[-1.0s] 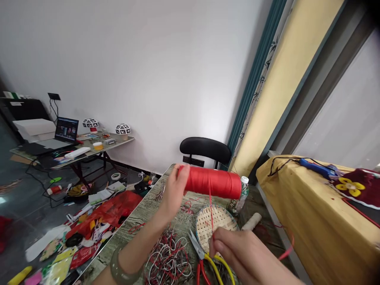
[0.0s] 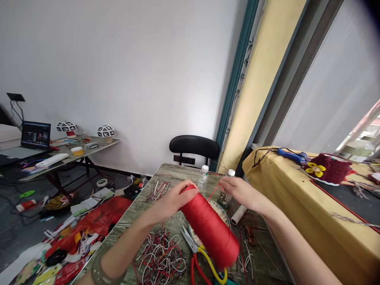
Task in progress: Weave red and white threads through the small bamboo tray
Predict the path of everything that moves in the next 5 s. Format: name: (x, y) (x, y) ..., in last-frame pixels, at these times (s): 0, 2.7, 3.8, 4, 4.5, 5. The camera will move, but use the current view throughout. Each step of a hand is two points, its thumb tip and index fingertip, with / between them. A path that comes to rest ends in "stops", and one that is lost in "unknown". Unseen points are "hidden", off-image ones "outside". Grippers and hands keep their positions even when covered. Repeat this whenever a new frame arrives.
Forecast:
large red thread spool: hidden hidden (167, 179) (173, 186) (173, 186) (178, 210)
right hand: (219, 196)/(217, 207) (207, 218)/(206, 230) (191, 199)/(188, 206) (191, 155)/(189, 165) (181, 146)/(177, 154) (194, 205)/(198, 216)

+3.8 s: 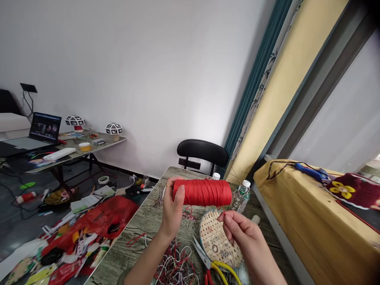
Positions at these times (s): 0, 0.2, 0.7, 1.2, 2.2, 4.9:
large red thread spool: (202, 192) (206, 199) (204, 199) (217, 228) (230, 211) (314, 166)
slim white thread spool: (255, 220) (255, 220) (255, 220) (255, 220) (255, 220) (331, 164)
left hand: (181, 185)/(183, 182) (192, 194)/(189, 187) (193, 193)/(189, 188) (195, 186)/(202, 199) (205, 201)/(209, 195) (213, 242)/(213, 248)
right hand: (225, 215)/(218, 222) (227, 168)/(223, 178) (218, 158)/(212, 165) (232, 224)/(237, 237) (243, 216)/(241, 202) (321, 166)/(343, 165)

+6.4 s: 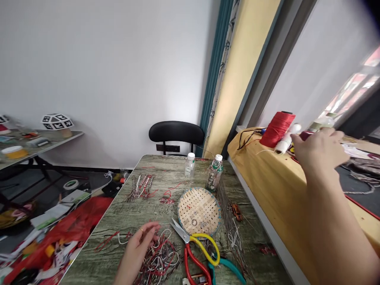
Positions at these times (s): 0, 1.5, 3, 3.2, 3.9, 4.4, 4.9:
small round bamboo tray: (199, 212) (165, 188) (155, 186) stops
red-handled scissors: (191, 256) (191, 256) (191, 256) (191, 256) (191, 256) (191, 256) (188, 246)
yellow-handled scissors: (203, 245) (203, 245) (203, 245) (203, 245) (203, 245) (203, 245) (193, 236)
bunch of red-and-white woven strands: (141, 187) (124, 184) (152, 182) stops
left hand: (157, 227)/(158, 224) (135, 168)/(134, 166) (132, 188)/(133, 187) (126, 189)/(128, 191) (5, 190)/outside (159, 196)/(170, 192) (126, 219)/(133, 216)
right hand: (290, 130)/(321, 133) (178, 187)/(178, 191) (162, 231)/(162, 233) (172, 228)/(171, 227) (200, 211)/(199, 222) (185, 197)/(179, 203) (198, 250)/(194, 236)

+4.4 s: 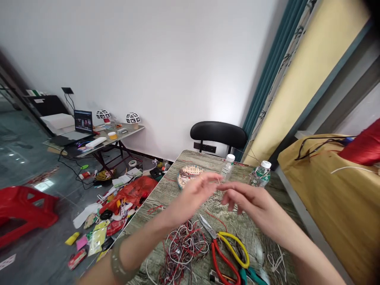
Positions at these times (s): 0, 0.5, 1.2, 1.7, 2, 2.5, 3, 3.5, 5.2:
red-handled scissors: (217, 250) (216, 246) (292, 269) (289, 233) (292, 234) stops
yellow-handled scissors: (232, 246) (226, 237) (301, 265) (299, 233) (307, 241) stops
bundle of thin metal wires: (265, 222) (265, 222) (265, 222) (265, 222) (265, 222) (265, 222) (265, 222) (265, 222) (267, 230)
left hand: (210, 181)/(220, 181) (173, 196)/(177, 196) (178, 237)/(189, 225) (225, 211)/(228, 215) (222, 192)/(222, 185) (227, 204)/(224, 190) (212, 204)/(213, 209) (215, 224)/(219, 210) (267, 270)/(270, 255)
right hand: (233, 190)/(224, 194) (230, 253)/(226, 238) (303, 281)/(301, 274) (295, 228)/(297, 232) (249, 192)/(261, 185) (249, 182)/(252, 180) (216, 219)/(226, 208) (253, 228)/(268, 224) (256, 212)/(258, 213)

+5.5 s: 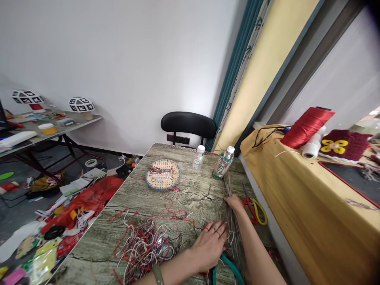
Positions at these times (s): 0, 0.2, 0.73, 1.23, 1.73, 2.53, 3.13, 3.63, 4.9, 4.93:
bundle of thin metal wires: (231, 207) (232, 204) (234, 209) (224, 232) (239, 230) (228, 228) (221, 219) (216, 166) (230, 170) (229, 170)
teal-handled pliers: (224, 265) (223, 261) (200, 258) (189, 236) stops
left hand: (229, 248)/(230, 232) (224, 256)/(225, 244) (199, 249)/(202, 244) (214, 243)/(223, 226) (213, 233)/(220, 235) (231, 214)/(232, 214) (217, 201)/(216, 215) (196, 142)/(197, 154) (228, 176)/(230, 169) (227, 175)/(229, 169)
right hand: (225, 195)/(227, 194) (224, 196)/(226, 196) (225, 204)/(227, 204) (219, 229)/(224, 228) (235, 235)/(239, 237) (225, 232)/(226, 228) (221, 251)/(219, 255) (245, 255)/(238, 263) (218, 173)/(214, 162) (218, 172)/(214, 162)

